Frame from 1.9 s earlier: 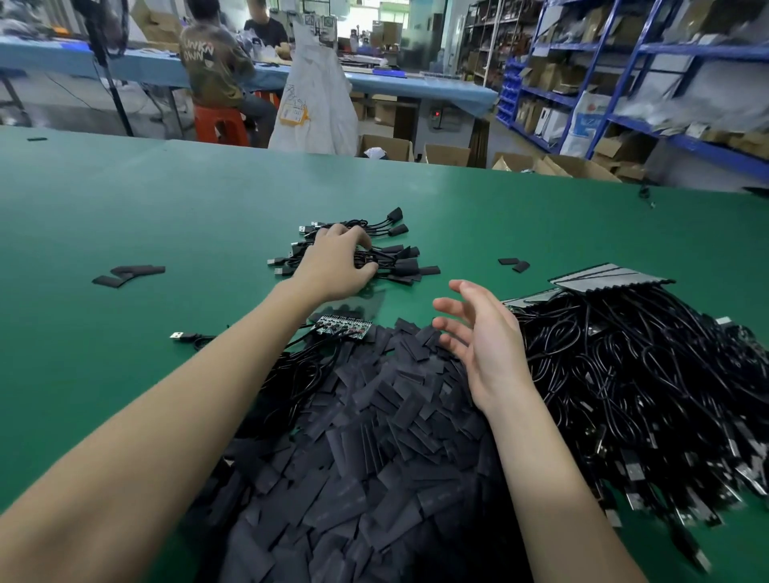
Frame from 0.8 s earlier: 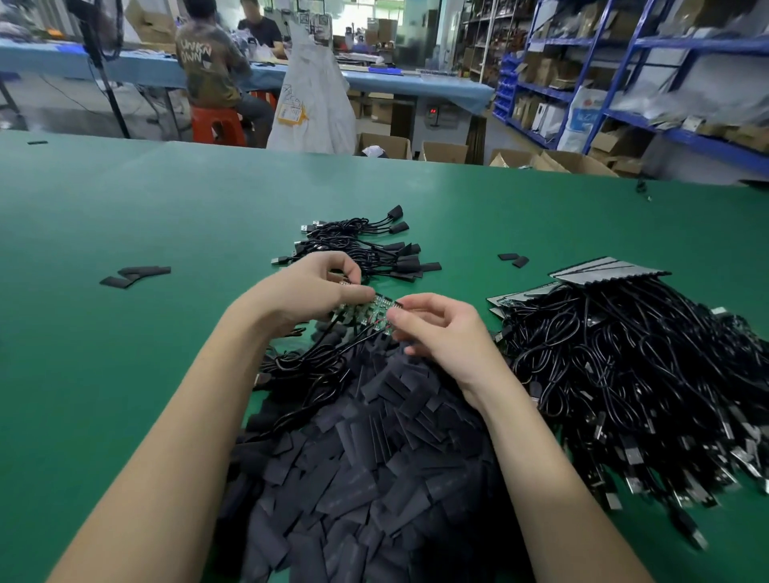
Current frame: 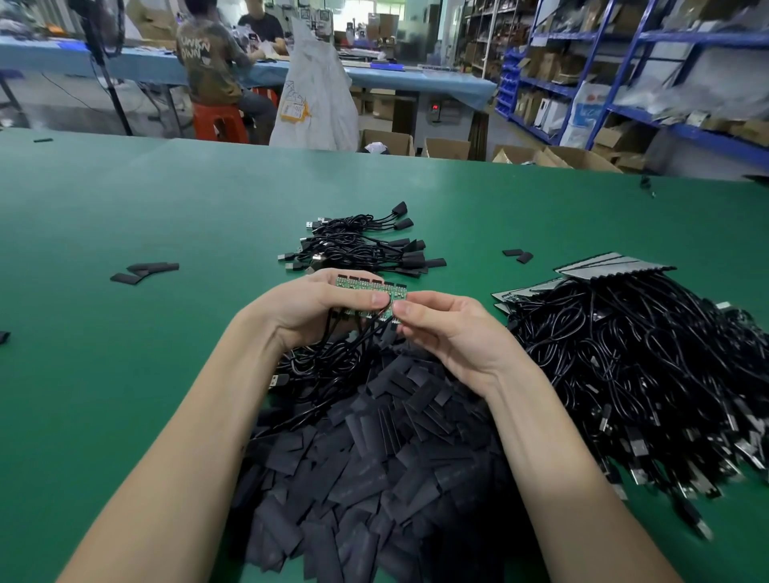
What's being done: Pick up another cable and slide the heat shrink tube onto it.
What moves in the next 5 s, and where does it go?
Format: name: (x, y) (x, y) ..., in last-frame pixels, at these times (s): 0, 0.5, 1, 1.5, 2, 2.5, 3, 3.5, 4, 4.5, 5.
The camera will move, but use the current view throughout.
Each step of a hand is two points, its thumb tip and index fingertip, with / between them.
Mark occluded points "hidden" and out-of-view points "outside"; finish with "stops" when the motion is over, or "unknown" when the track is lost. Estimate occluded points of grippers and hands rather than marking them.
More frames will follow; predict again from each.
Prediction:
circuit board strip with bunch of black cables: (334, 351) (324, 351) (352, 362) stops
black USB cable with small circuit board: hidden (376, 321) (394, 323) (372, 318) (358, 323) (359, 329) (367, 332) (370, 329) (378, 325) (381, 323) (387, 320)
black heat shrink tube: hidden hidden hidden hidden (431, 331) (460, 274) (471, 256) (472, 252) (464, 253) (458, 257) (457, 257)
left hand: (387, 305)/(393, 303) (376, 300)/(372, 290) (406, 249)/(395, 248) (408, 271)/(417, 262) (405, 267)/(398, 263) (411, 281)/(410, 271) (429, 285)/(427, 277) (435, 278)/(431, 272) (432, 279)/(429, 270) (435, 280)/(429, 272) (439, 276)/(432, 269)
right hand: (395, 313)/(396, 303) (407, 293)/(410, 287) (437, 262)/(442, 260) (463, 266)/(458, 274) (418, 338)/(427, 333) (456, 282)/(463, 264) (469, 259)/(480, 246) (470, 257)/(479, 244) (461, 258)/(474, 245) (454, 259)/(467, 248) (451, 259)/(466, 247)

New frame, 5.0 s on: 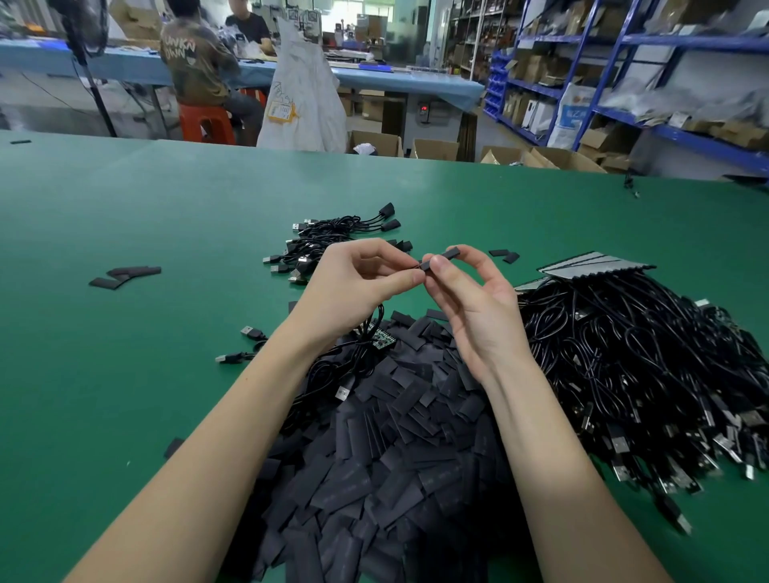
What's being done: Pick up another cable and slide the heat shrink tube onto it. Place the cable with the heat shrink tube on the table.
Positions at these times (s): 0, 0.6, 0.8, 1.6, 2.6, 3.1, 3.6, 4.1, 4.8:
circuit board strip with bunch of black cables: (334, 367) (334, 367) (334, 367) (334, 367) (334, 367) (334, 367) (334, 367) (334, 367) (320, 357)
black USB cable with small circuit board: (370, 322) (374, 320) (375, 320) (384, 317) (401, 316) (369, 243) (362, 246) (353, 243) hidden
black heat shrink tube: (440, 258) (439, 258) (441, 258) (438, 253) (453, 253) (430, 201) hidden hidden hidden
left hand: (421, 278)/(415, 271) (412, 281)/(409, 273) (413, 281)/(411, 273) (412, 276)/(402, 262) (413, 295)/(411, 290) (376, 220)/(384, 217) (370, 255)/(363, 237) (372, 276)/(367, 277) (360, 298)/(350, 288)
right hand: (433, 261)/(448, 249) (434, 259)/(451, 246) (436, 258)/(451, 249) (431, 255)/(450, 236) (444, 257)/(462, 239) (474, 253)/(468, 251) (457, 274)/(443, 276) (431, 283)/(421, 283) (414, 287)/(416, 285)

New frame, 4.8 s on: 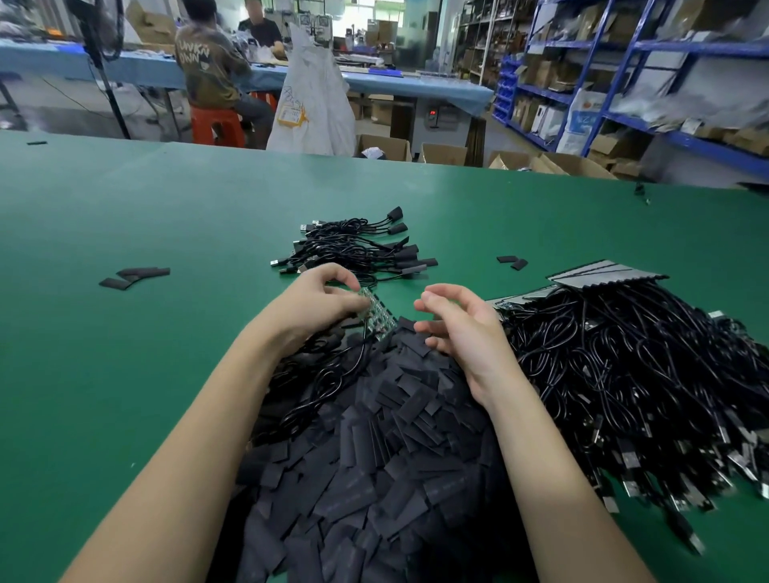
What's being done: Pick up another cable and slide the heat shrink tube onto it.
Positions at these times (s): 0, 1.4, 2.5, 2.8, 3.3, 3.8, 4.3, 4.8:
circuit board strip with bunch of black cables: (327, 363) (338, 360) (344, 366) stops
black USB cable with small circuit board: hidden hidden (368, 268) (366, 287) (384, 310) (386, 308) (389, 305) (390, 297)
black heat shrink tube: hidden hidden hidden hidden (447, 343) (438, 299) (439, 293) (449, 280)
left hand: (367, 303)/(357, 293) (390, 303)/(396, 306) (376, 268)/(381, 267) (373, 283)/(384, 282) (403, 306)/(403, 311) (408, 303)/(401, 312) (410, 303)/(408, 307) (407, 292)/(406, 295)
right hand: (422, 293)/(424, 291) (392, 310)/(391, 303) (446, 269)/(439, 277) (445, 330)/(437, 323) (446, 345)/(442, 335) (443, 286)/(440, 282) (432, 296)/(433, 285) (444, 284)/(440, 277)

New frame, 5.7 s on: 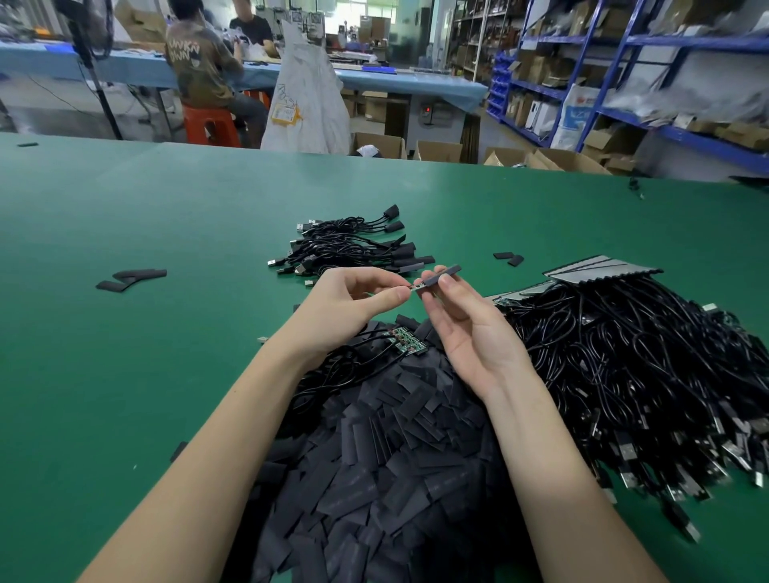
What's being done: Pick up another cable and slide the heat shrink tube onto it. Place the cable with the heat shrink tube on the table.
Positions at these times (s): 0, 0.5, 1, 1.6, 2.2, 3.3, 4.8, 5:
black USB cable with small circuit board: (390, 295) (394, 297) (392, 298) (387, 302) (383, 310) (383, 310) (370, 245) (374, 250)
black heat shrink tube: (441, 275) (439, 274) (429, 276) (425, 277) (426, 278) (427, 275) (407, 260) (407, 260)
left hand: (408, 288)/(411, 289) (412, 288)/(410, 280) (410, 292)/(408, 285) (407, 287)/(404, 290) (407, 292)/(407, 299) (411, 285)/(412, 296) (377, 234)/(381, 239) (379, 239)/(378, 236)
right hand: (440, 280)/(434, 270) (434, 279)/(431, 270) (423, 282)/(422, 272) (420, 282)/(422, 270) (423, 278)/(434, 260) (425, 280)/(436, 258) (467, 283)/(456, 280) (464, 284)/(454, 282)

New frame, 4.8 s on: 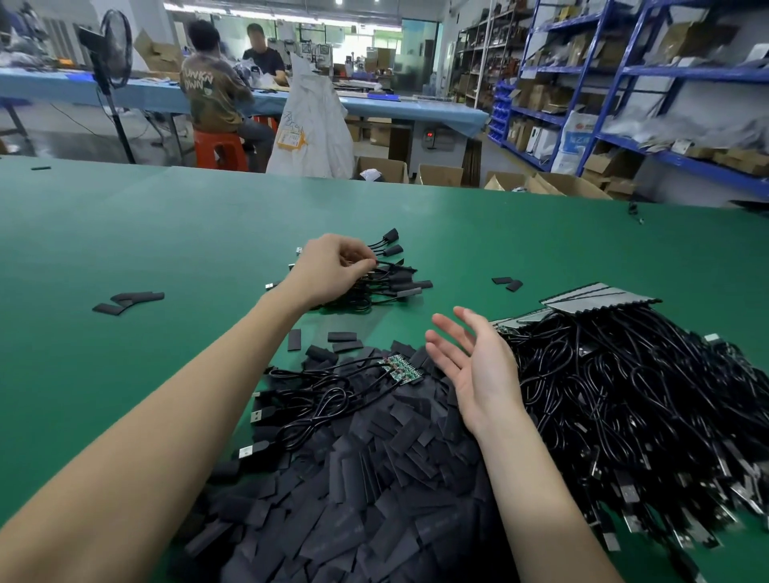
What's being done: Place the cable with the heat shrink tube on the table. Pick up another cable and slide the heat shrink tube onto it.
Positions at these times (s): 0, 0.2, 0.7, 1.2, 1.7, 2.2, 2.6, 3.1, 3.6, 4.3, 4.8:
circuit board strip with bunch of black cables: (330, 394) (330, 394) (330, 394) (344, 401) (333, 383) (334, 386) (331, 390) (324, 396) (334, 412) stops
black USB cable with small circuit board: (363, 274) (369, 277) (355, 288) (355, 288) hidden hidden hidden hidden hidden hidden hidden
black heat shrink tube: hidden hidden hidden hidden hidden hidden hidden hidden hidden (416, 392) (415, 341)
left hand: (373, 261)/(377, 265) (376, 264)/(375, 261) (388, 298)/(381, 286) (374, 360)/(379, 357) (403, 330)/(393, 323) (396, 320)/(402, 330) (394, 323)/(402, 335) (388, 325)/(395, 335) (380, 293)/(366, 304) (386, 326)/(381, 324) (398, 336)/(394, 334)
right hand: (462, 311)/(451, 308) (458, 312)/(449, 310) (452, 313)/(442, 311) (425, 334)/(421, 340) (391, 337)/(398, 329) (392, 340)/(393, 333) (387, 342)/(392, 333) (383, 343)/(385, 337) (397, 321)/(404, 315) (403, 394)/(412, 385) (422, 322)/(427, 325)

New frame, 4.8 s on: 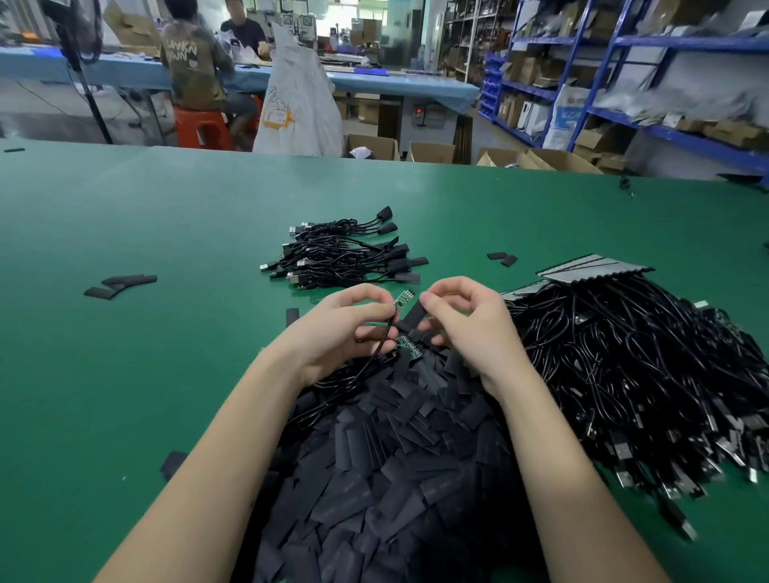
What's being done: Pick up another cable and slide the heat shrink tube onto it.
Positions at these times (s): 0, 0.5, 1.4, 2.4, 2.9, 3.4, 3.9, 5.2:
black heat shrink tube: (415, 315) (417, 296) (434, 283) (419, 290) (431, 286) stops
left hand: (397, 310)/(394, 308) (398, 306)/(396, 300) (400, 310)/(391, 301) (399, 305)/(397, 295) (405, 310)/(404, 300) (408, 304)/(408, 300) stops
right hand: (422, 296)/(426, 299) (413, 300)/(416, 281) (435, 291)/(430, 272) (420, 298)/(416, 280) (429, 290)/(428, 281) (424, 290)/(421, 282) stops

